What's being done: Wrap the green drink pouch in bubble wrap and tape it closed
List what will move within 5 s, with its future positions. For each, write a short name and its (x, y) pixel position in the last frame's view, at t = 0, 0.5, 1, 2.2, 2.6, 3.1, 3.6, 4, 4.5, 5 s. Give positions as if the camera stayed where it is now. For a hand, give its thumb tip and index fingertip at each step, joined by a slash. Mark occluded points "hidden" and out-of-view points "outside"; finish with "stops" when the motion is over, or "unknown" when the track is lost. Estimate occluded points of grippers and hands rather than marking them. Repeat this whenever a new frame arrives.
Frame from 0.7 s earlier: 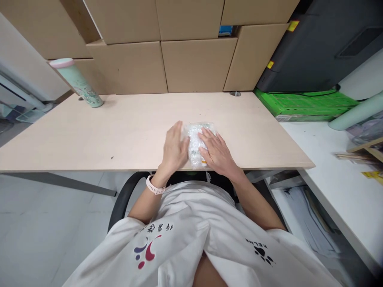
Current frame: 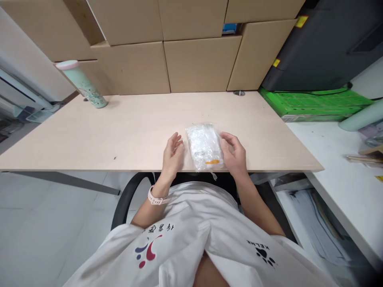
green and white drink pouch: (203, 145) (211, 142) (199, 141) (199, 141) (189, 139) (179, 144) (177, 145) (177, 145) (198, 139) (206, 141)
clear bubble wrap sheet: (204, 147) (211, 143) (217, 118) (241, 118) (248, 112) (250, 127) (236, 137) (236, 137) (243, 136) (244, 137)
left hand: (184, 144)/(179, 133) (197, 170)/(201, 136) (185, 150)/(183, 134) (177, 148)/(176, 146) (207, 155)/(204, 147) (172, 151)/(170, 139) (169, 158)/(162, 143) (168, 154)/(158, 142) (203, 157)/(204, 147) (214, 158)/(218, 158)
right hand: (223, 140)/(221, 134) (220, 129)/(219, 120) (246, 87)/(236, 92) (307, 94)/(305, 84) (319, 99)/(317, 85) (320, 118)/(327, 101) (180, 162)/(176, 148) (179, 167)/(177, 148) (200, 166)/(194, 152) (223, 149)/(220, 150)

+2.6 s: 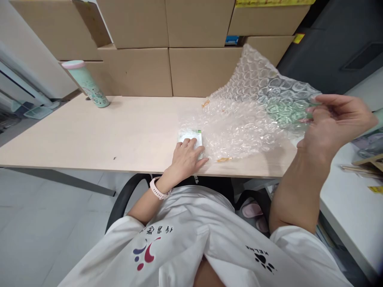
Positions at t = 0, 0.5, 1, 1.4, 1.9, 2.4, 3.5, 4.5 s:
green and white drink pouch: (190, 142) (181, 146) (178, 147) (178, 147) (200, 143) (207, 145) (208, 150) (219, 147)
clear bubble wrap sheet: (248, 118) (249, 133) (237, 142) (237, 142) (243, 142) (244, 142) (239, 141) (239, 138)
left hand: (207, 159)/(204, 150) (172, 153)/(171, 140) (169, 160)/(163, 145) (169, 155)/(159, 144) (203, 160)/(205, 151) (214, 162)/(218, 162) (207, 170)/(210, 150) (226, 170)/(229, 156)
right hand: (316, 110)/(314, 97) (316, 128)/(323, 112) (180, 164)/(176, 150) (179, 169)/(178, 150) (200, 169)/(195, 155) (223, 153)/(220, 154) (206, 164)/(200, 167) (236, 165)/(229, 159)

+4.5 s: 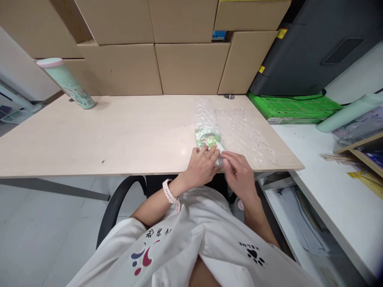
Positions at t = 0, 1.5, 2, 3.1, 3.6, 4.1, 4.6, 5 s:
green and white drink pouch: (209, 145) (227, 142) (221, 140) (220, 149) (224, 154) (220, 163) (211, 176) (222, 167)
clear bubble wrap sheet: (229, 136) (225, 135) (220, 136) (222, 141) (223, 141) (224, 124) (202, 133) (222, 167)
left hand: (218, 168)/(220, 153) (233, 173)/(241, 154) (227, 171)/(233, 149) (221, 166)/(224, 156) (228, 145)/(225, 142) (226, 159)/(224, 148) (217, 181)/(220, 153) (220, 201)/(213, 146)
right hand: (226, 162)/(220, 156) (241, 158)/(240, 166) (227, 166)/(235, 156) (224, 154)/(212, 148) (225, 163)/(217, 152) (235, 170)/(243, 135) (213, 184)/(212, 173) (224, 179)/(225, 171)

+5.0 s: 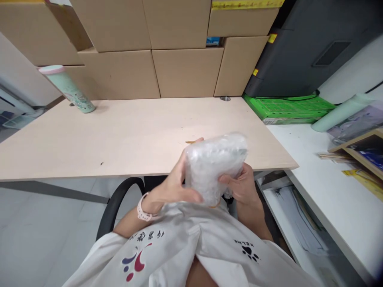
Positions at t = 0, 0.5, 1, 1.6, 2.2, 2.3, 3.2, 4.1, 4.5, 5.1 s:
green and white drink pouch: (214, 166) (203, 147) (195, 144) (197, 146) (179, 147) (181, 148) (180, 142) (178, 141) (177, 138) (157, 149)
clear bubble wrap sheet: (214, 166) (203, 153) (196, 146) (198, 148) (195, 114) (197, 119) (212, 137) (209, 131) (202, 132) (201, 133)
left hand: (209, 196)/(206, 145) (200, 150)/(196, 144) (207, 165)/(199, 140) (205, 160)/(189, 133) (185, 154)/(184, 138) (211, 170)/(216, 154) (178, 160)/(174, 148) (176, 155)/(174, 153) (152, 159)/(152, 150) (142, 159)/(135, 150)
right hand: (216, 177)/(219, 169) (210, 154)/(226, 129) (201, 149)/(199, 134) (211, 143)/(210, 141) (222, 100)/(219, 108) (223, 103)/(221, 110) (247, 124)/(245, 118) (190, 140)/(186, 139) (189, 143)/(182, 139) (170, 153)/(163, 152)

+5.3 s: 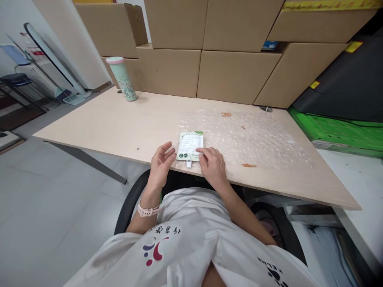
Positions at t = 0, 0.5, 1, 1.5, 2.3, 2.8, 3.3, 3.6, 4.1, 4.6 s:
green and white drink pouch: (190, 147) (192, 146) (205, 142) (218, 145) (217, 142) (216, 142) (215, 144) (221, 145) (224, 146) (225, 149)
clear bubble wrap sheet: (242, 140) (242, 140) (250, 138) (255, 138) (253, 139) (253, 138) (254, 141) (253, 145) (248, 142) (249, 144)
left hand: (177, 153)/(172, 144) (167, 152)/(169, 146) (211, 157)/(208, 139) (216, 161)/(224, 156) (223, 165)/(229, 166) (223, 166)/(231, 166) (212, 150)/(207, 139) (226, 163)/(227, 142) (230, 166)/(237, 153) (219, 157)/(210, 142)
right hand: (202, 156)/(195, 151) (206, 154)/(197, 149) (208, 159)/(201, 152) (222, 168)/(218, 171) (228, 142)/(227, 147) (226, 142)/(222, 138) (224, 144)/(218, 143) (218, 157)/(213, 158) (245, 156)/(237, 149) (220, 176)/(225, 152)

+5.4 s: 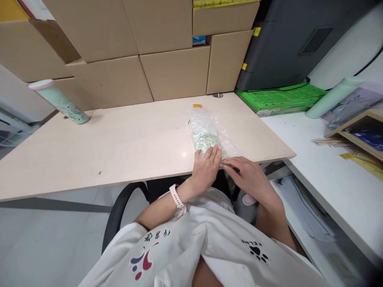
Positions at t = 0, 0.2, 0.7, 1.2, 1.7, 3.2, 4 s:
green and white drink pouch: (209, 146) (209, 144) (208, 145) (207, 144) (209, 145) (210, 178) (196, 147)
clear bubble wrap sheet: (209, 136) (209, 135) (208, 135) (207, 136) (208, 112) (210, 176) (197, 151)
left hand: (215, 161)/(221, 149) (220, 160)/(221, 148) (219, 162)/(222, 154) (196, 149)/(191, 138) (218, 143)/(215, 142) (195, 190)/(209, 151) (190, 142)/(186, 136)
right hand: (225, 165)/(224, 168) (230, 155)/(225, 155) (226, 154)/(221, 151) (216, 151)/(211, 151) (216, 161)/(213, 157) (217, 199)/(212, 182) (201, 147)/(212, 124)

